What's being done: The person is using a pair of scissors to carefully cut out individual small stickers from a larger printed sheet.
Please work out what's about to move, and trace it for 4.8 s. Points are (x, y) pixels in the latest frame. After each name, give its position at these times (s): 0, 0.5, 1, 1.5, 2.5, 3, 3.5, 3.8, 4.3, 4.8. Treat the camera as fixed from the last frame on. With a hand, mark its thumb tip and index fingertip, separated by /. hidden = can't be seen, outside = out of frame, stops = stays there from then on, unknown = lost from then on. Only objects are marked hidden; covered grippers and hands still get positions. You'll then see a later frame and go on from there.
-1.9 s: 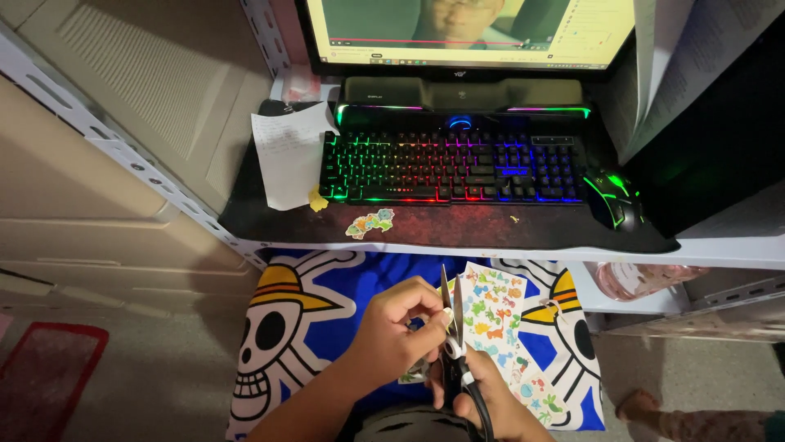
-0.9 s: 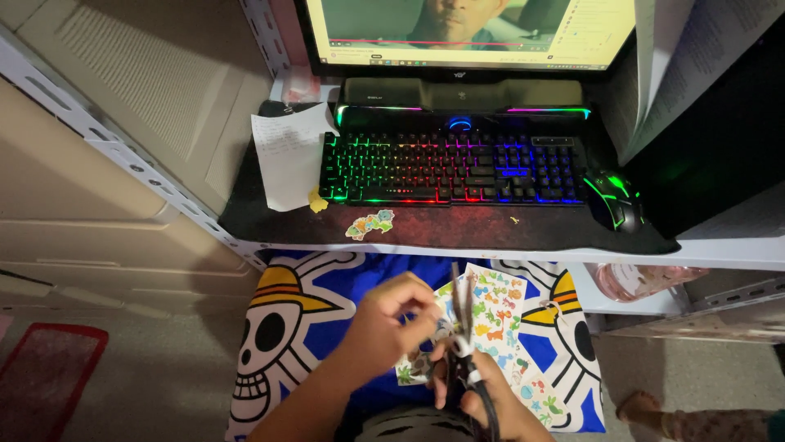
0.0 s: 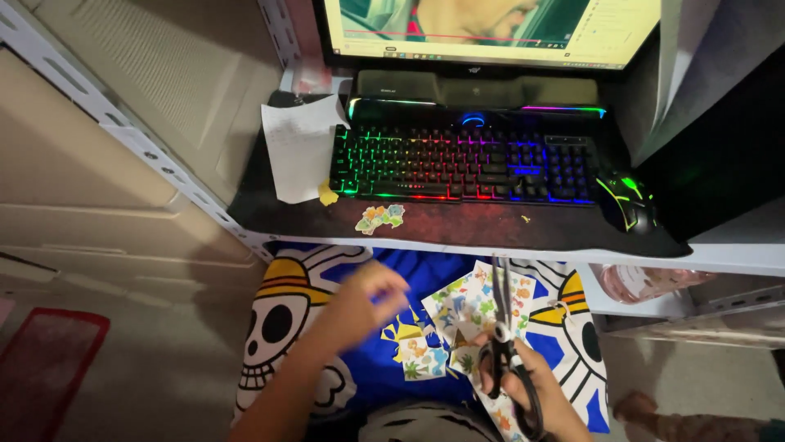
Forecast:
black and white scissors: (504, 336) (505, 343) (484, 339) (473, 348) (473, 351) (469, 358) (469, 362) stops
small sticker sheet piece with palm and orange prints: (422, 360) (420, 358) (425, 293) (432, 293) (428, 298) (422, 302) (423, 311) (423, 311) (422, 314) (422, 320)
left hand: (405, 300)/(409, 292) (413, 350)/(399, 352) (406, 283)/(418, 275) (425, 298)/(430, 272) (418, 300)/(422, 277) (428, 309)/(434, 274) (430, 319)/(441, 283) (430, 321)/(440, 282) (428, 323)/(440, 283) (428, 328)/(443, 291)
right hand: (504, 378)/(475, 342) (501, 382)/(483, 348) (478, 370)/(466, 341) (483, 384)/(449, 350) (477, 393)/(451, 358) (478, 402)/(448, 364) (476, 402)/(447, 368) (474, 405)/(446, 370) stops

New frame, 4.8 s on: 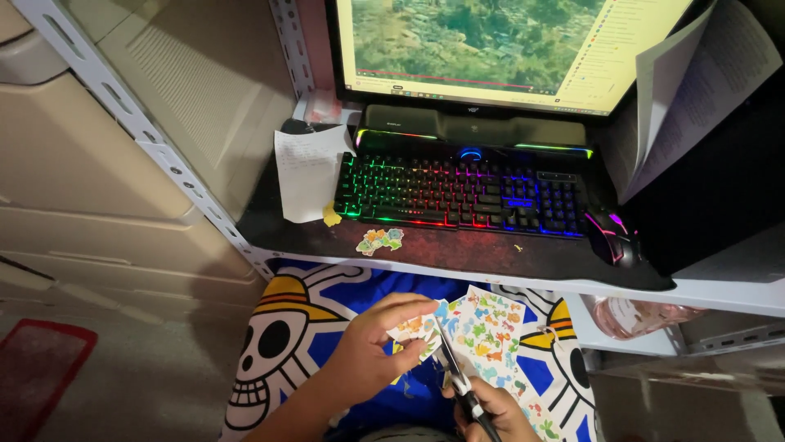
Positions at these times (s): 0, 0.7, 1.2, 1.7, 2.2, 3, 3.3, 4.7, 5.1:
black and white scissors: (461, 383) (466, 385) (466, 388) (465, 390) (466, 391) (485, 386) (474, 383) (462, 376) (460, 377)
small sticker sheet piece with palm and orange prints: (418, 330) (420, 338) (414, 341) (414, 344) (414, 346) (438, 341) (436, 351) (434, 342) (438, 348)
left hand: (423, 342)/(439, 307) (420, 342)/(440, 315) (416, 342)/(444, 325) (415, 348)/(445, 329) (413, 353)/(444, 337) (445, 344)/(448, 309) (446, 352)/(448, 301) (444, 343)/(434, 287) (449, 349)/(439, 291)
right hand: (467, 426)/(442, 393) (460, 431)/(449, 395) (464, 432)/(453, 400) (465, 429)/(449, 401) (462, 431)/(451, 403) (491, 429)/(463, 396) (488, 431)/(449, 388) (482, 426)/(438, 389) (483, 426)/(431, 388)

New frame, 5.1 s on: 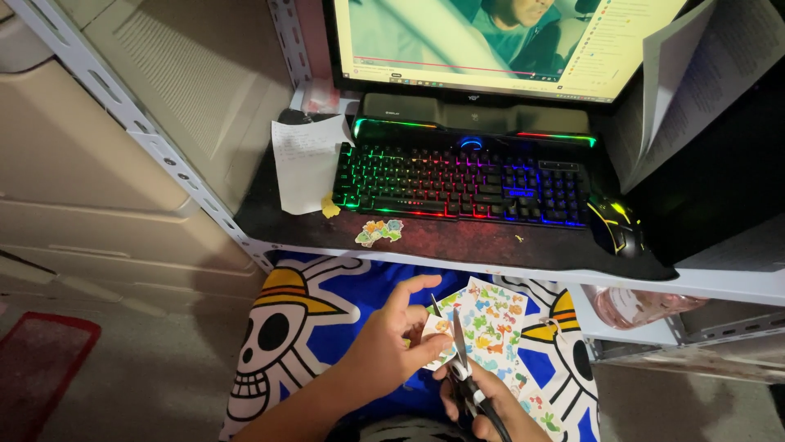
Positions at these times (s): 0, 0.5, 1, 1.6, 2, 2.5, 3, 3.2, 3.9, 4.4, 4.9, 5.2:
black and white scissors: (461, 367) (460, 367) (462, 376) (457, 373) (448, 384) (440, 373) (474, 376) (485, 360) (457, 356) stops
small sticker sheet piece with palm and orange prints: (438, 339) (436, 340) (438, 352) (431, 353) (424, 355) stops
blue sticker cutout: hidden hidden hidden hidden (458, 309) (441, 315) (423, 283) (426, 287) (451, 309) (441, 322) stops
left hand: (449, 340)/(440, 282) (446, 339)/(433, 302) (448, 345)/(433, 324) (432, 342)/(411, 288) (446, 330)/(456, 323) (436, 308)/(447, 300) (409, 288)/(420, 273) (422, 298)/(428, 267) (447, 321)/(435, 306) (447, 329)/(437, 295) (451, 333)/(445, 318) (452, 333)/(444, 321)
right hand: (484, 416)/(431, 378) (477, 411)/(431, 379) (477, 409)/(418, 374) (464, 404)/(422, 360) (447, 410)/(428, 387) (445, 407)/(430, 391) (501, 414)/(454, 398) (503, 400)/(456, 368) (462, 397)/(431, 333) (464, 400)/(436, 335) (468, 403)/(427, 335) (465, 400)/(437, 333)

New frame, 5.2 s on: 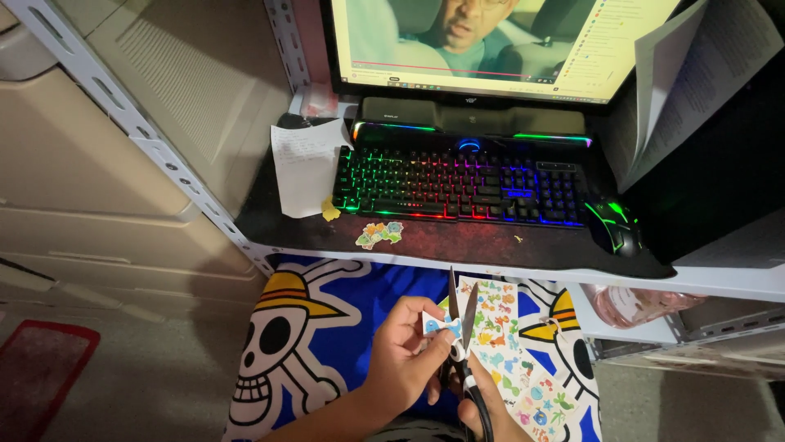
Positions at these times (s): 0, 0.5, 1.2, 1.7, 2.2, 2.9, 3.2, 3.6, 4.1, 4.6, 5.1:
blue sticker cutout: (442, 327) (441, 325) (439, 321) (440, 321) (437, 317) (437, 314) (437, 310) (442, 309) (444, 309) (444, 309) (450, 313)
left hand: (450, 334)/(442, 321) (451, 334)/(442, 320) (445, 329)/(440, 310) (447, 329)/(442, 311) (441, 327)/(435, 306) (441, 325)/(435, 306) (439, 322)/(433, 302) (434, 312)/(432, 306) (444, 323)/(447, 304) (442, 319)/(442, 304) (444, 323)/(444, 315)
right hand: (465, 399)/(436, 333) (468, 401)/(420, 347) (471, 402)/(424, 346) (467, 400)/(425, 344) (467, 404)/(426, 351) (466, 404)/(429, 361) (465, 403)/(429, 363) (463, 408)/(427, 367) stops

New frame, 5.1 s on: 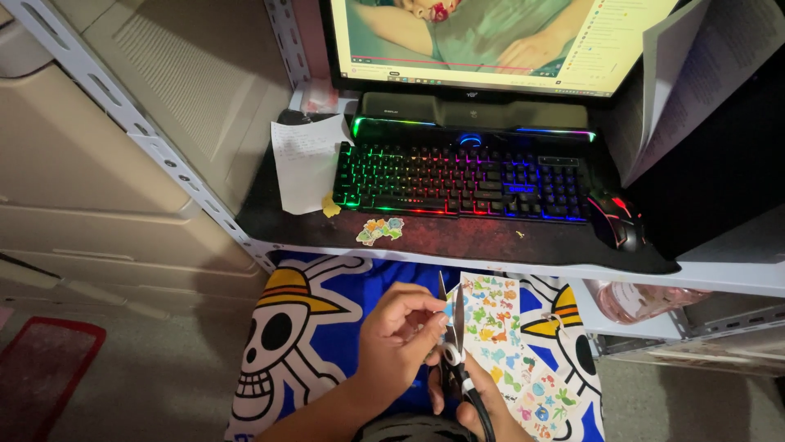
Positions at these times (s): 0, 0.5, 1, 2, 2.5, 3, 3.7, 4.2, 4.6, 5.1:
blue sticker cutout: (449, 308) (451, 310) (448, 311) (445, 322) (445, 326) (442, 321) (442, 324) hidden hidden hidden
left hand: (443, 318)/(443, 311) (445, 319)/(447, 309) (443, 316)/(442, 308) (442, 315)/(431, 310) (445, 315)/(426, 312) (442, 313)/(423, 292) (441, 315)/(437, 314) stops

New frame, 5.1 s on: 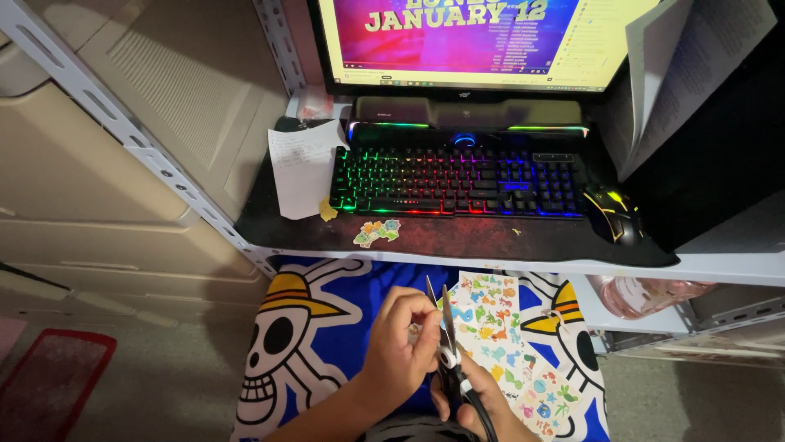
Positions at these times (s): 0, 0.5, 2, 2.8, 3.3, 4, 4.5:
left hand: (433, 316)/(433, 316) (431, 317)/(431, 316) (432, 322)/(430, 328) (431, 310)/(429, 322) (441, 316)/(430, 329) (445, 323)/(437, 332) (448, 327)/(436, 340)
right hand: (467, 411)/(419, 350) (468, 411)/(420, 365) (471, 404)/(417, 342) (466, 405)/(425, 367) (479, 402)/(425, 373) (480, 401)/(418, 359) (477, 400)/(420, 354)

